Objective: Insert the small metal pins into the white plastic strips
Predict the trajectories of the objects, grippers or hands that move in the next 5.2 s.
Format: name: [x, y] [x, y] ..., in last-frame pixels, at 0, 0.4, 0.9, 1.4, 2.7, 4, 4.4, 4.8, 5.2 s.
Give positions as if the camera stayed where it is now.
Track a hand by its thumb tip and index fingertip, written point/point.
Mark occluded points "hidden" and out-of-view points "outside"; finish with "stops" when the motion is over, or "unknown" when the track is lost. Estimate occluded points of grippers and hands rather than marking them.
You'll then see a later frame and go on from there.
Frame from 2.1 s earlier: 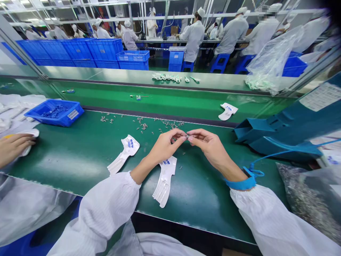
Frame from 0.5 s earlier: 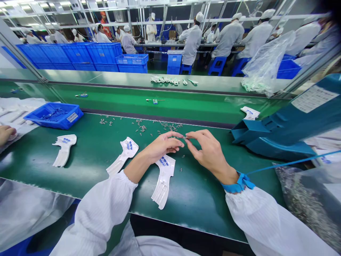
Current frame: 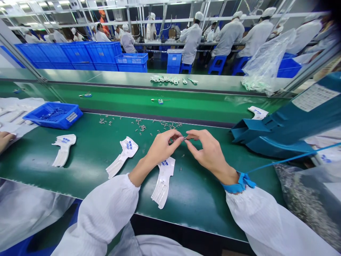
small metal pin: [184, 138] [182, 141] [181, 143] [184, 141] [183, 140] [172, 161] [163, 170] [162, 185] hidden
left hand: [184, 139]/[185, 138] [184, 140]/[182, 142] [182, 139]/[180, 145] [184, 143]/[184, 142] [179, 138]/[180, 148] [172, 164]/[171, 167] [162, 175]/[166, 179] [168, 207]/[165, 174] [169, 205]/[165, 175]
right hand: [188, 141]/[185, 134] [185, 145]/[181, 140] [186, 146]/[183, 143] [185, 143]/[187, 142] [190, 144]/[183, 145] [171, 163]/[171, 163] [162, 172]/[165, 174] [162, 183]/[165, 189] [161, 183]/[165, 189]

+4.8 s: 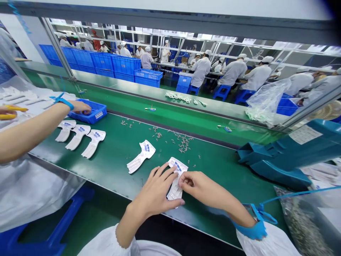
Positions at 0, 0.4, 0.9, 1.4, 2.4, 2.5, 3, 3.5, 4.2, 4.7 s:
white plastic strip with blue print: [176, 179] [176, 180] [176, 180] [175, 181] [176, 180] [176, 180] [175, 179] [175, 177] [169, 171] [212, 125]
left hand: [184, 205]/[182, 176] [185, 203]/[182, 177] [184, 204]/[181, 177] [184, 200]/[177, 174] [171, 183]/[173, 185] [173, 184]/[174, 187] [183, 201]/[182, 174] [182, 199]/[182, 173] [178, 193]/[177, 168] [161, 175]/[164, 164]
right hand: [180, 183]/[182, 189] [179, 183]/[181, 189] [181, 183]/[182, 187] [189, 168]/[186, 169] [174, 180]/[173, 184] [176, 180]/[175, 186] [181, 184]/[180, 189] [180, 183]/[181, 183] [171, 176]/[172, 179] [192, 133]/[190, 133]

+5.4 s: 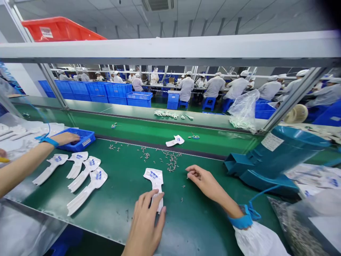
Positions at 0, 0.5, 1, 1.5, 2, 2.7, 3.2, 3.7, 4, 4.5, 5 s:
white plastic strip with blue print: [156, 186] [156, 178] [157, 189] [156, 188] [156, 190] [155, 187] [155, 186] [154, 187] [153, 188] [149, 187] [175, 143]
left hand: [162, 207]/[166, 195] [169, 190]/[173, 187] [158, 207]/[156, 184] [161, 212]/[159, 186] [161, 210]/[159, 188] [160, 206]/[161, 192] [162, 203]/[160, 207] [167, 210]/[160, 188] unknown
right hand: [188, 173]/[186, 173] [171, 185]/[171, 188] [169, 192]/[171, 197] [159, 190]/[161, 194] [162, 186]/[162, 188] [171, 193]/[168, 195] [161, 200]/[162, 202] [162, 189]/[162, 194] [163, 191]/[163, 192] [157, 189]/[160, 187] [182, 146]/[181, 148]

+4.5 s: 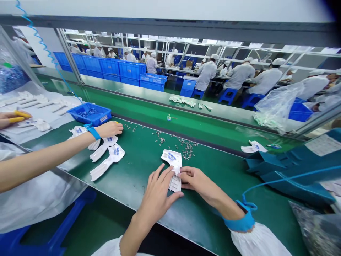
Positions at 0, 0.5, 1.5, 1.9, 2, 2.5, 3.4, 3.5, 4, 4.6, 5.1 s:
white plastic strip with blue print: [175, 169] [200, 130] [253, 128] stops
white plastic strip with blue print: [109, 161] [109, 161] [135, 170] [189, 180] [191, 180] [190, 178] [189, 180] [189, 179] [191, 181] stops
left hand: [180, 194]/[176, 173] [175, 185]/[173, 168] [136, 180]/[134, 172] [187, 194]/[187, 179] [189, 193]/[193, 183] [190, 193]/[191, 187] [192, 202]/[188, 180] [192, 201]/[188, 179] [190, 201]/[187, 179] [189, 198]/[189, 181] [191, 199]/[190, 182]
right hand: [174, 173]/[175, 171] [201, 135]/[199, 137] [205, 176]/[201, 176] [203, 181]/[200, 185] [201, 185]/[196, 182] [191, 182]/[191, 188] [190, 183]/[192, 185] [189, 183]/[191, 182] [195, 157]/[194, 157] [197, 173]/[193, 173] [191, 188]/[194, 192]

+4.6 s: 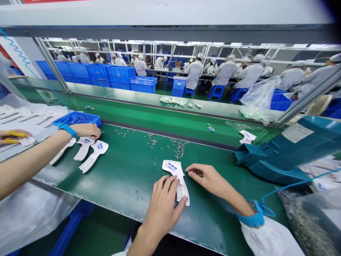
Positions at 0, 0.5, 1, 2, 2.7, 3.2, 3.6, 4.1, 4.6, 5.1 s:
white plastic strip with blue print: [179, 181] [179, 180] [174, 179] [189, 133] [242, 137] stops
white plastic strip with blue print: [94, 156] [94, 156] [94, 156] [94, 156] [96, 153] [139, 169] [187, 181] stops
white plastic strip with blue print: [84, 148] [84, 148] [84, 148] [84, 148] [81, 149] [108, 161] stops
left hand: [182, 198]/[182, 181] [184, 198]/[182, 182] [185, 198]/[182, 182] [177, 191]/[177, 172] [100, 159]/[99, 152] [142, 175]/[142, 172] [194, 194]/[192, 181] [189, 191]/[196, 189] [188, 189]/[189, 190] [191, 200]/[188, 185]
right hand: [189, 172]/[185, 172] [183, 187]/[187, 191] [182, 187]/[186, 184] [192, 136]/[189, 139] [194, 152]/[189, 149] [199, 155]/[196, 153] [201, 164]/[197, 158] [196, 192]/[186, 171] [189, 183]/[190, 188] [190, 187]/[190, 192]

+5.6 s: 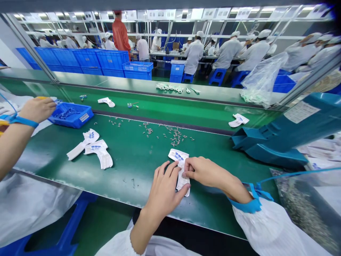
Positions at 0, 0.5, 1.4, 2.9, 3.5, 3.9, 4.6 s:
left hand: [186, 186]/[183, 172] [184, 183]/[181, 170] [175, 174]/[176, 176] [185, 185]/[181, 168] [184, 184]/[180, 169] [186, 188]/[182, 169] [186, 188]/[182, 169]
right hand: [185, 175]/[188, 175] [193, 143]/[191, 143] [176, 169]/[177, 172] [187, 174]/[185, 177] [188, 178]/[183, 181] [186, 179]/[184, 182] [186, 182]/[184, 187]

